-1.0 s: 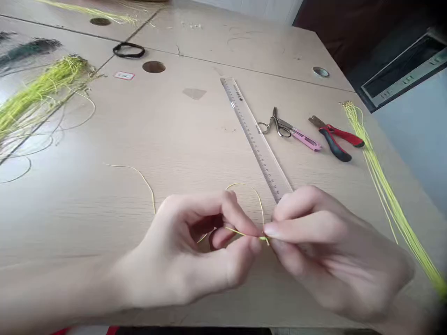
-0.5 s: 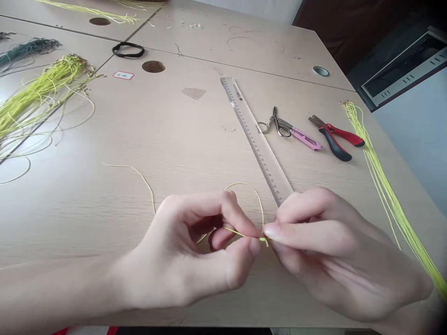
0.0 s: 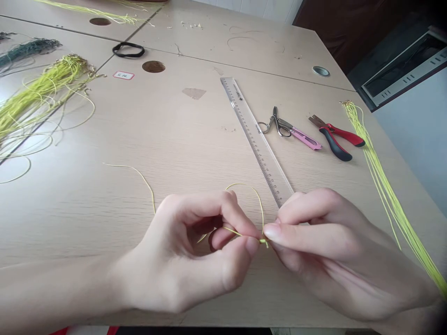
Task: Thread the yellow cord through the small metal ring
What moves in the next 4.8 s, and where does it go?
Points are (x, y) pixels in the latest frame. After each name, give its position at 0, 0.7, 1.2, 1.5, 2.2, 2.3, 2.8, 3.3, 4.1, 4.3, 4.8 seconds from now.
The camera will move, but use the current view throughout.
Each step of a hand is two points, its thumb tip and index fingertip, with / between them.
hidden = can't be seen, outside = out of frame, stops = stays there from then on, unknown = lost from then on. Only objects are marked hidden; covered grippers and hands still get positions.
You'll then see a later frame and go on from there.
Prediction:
small metal ring: hidden (271, 224) (274, 226) (275, 228) stops
right hand: (280, 241)/(259, 236) (268, 226)/(276, 247) (266, 225)/(284, 255) (265, 231)/(285, 259) (268, 234)/(283, 260) (268, 236)/(284, 258) (270, 236)/(286, 259) (271, 233)/(287, 259) (270, 234)/(286, 258) (268, 233)/(284, 258) (268, 237)/(284, 257)

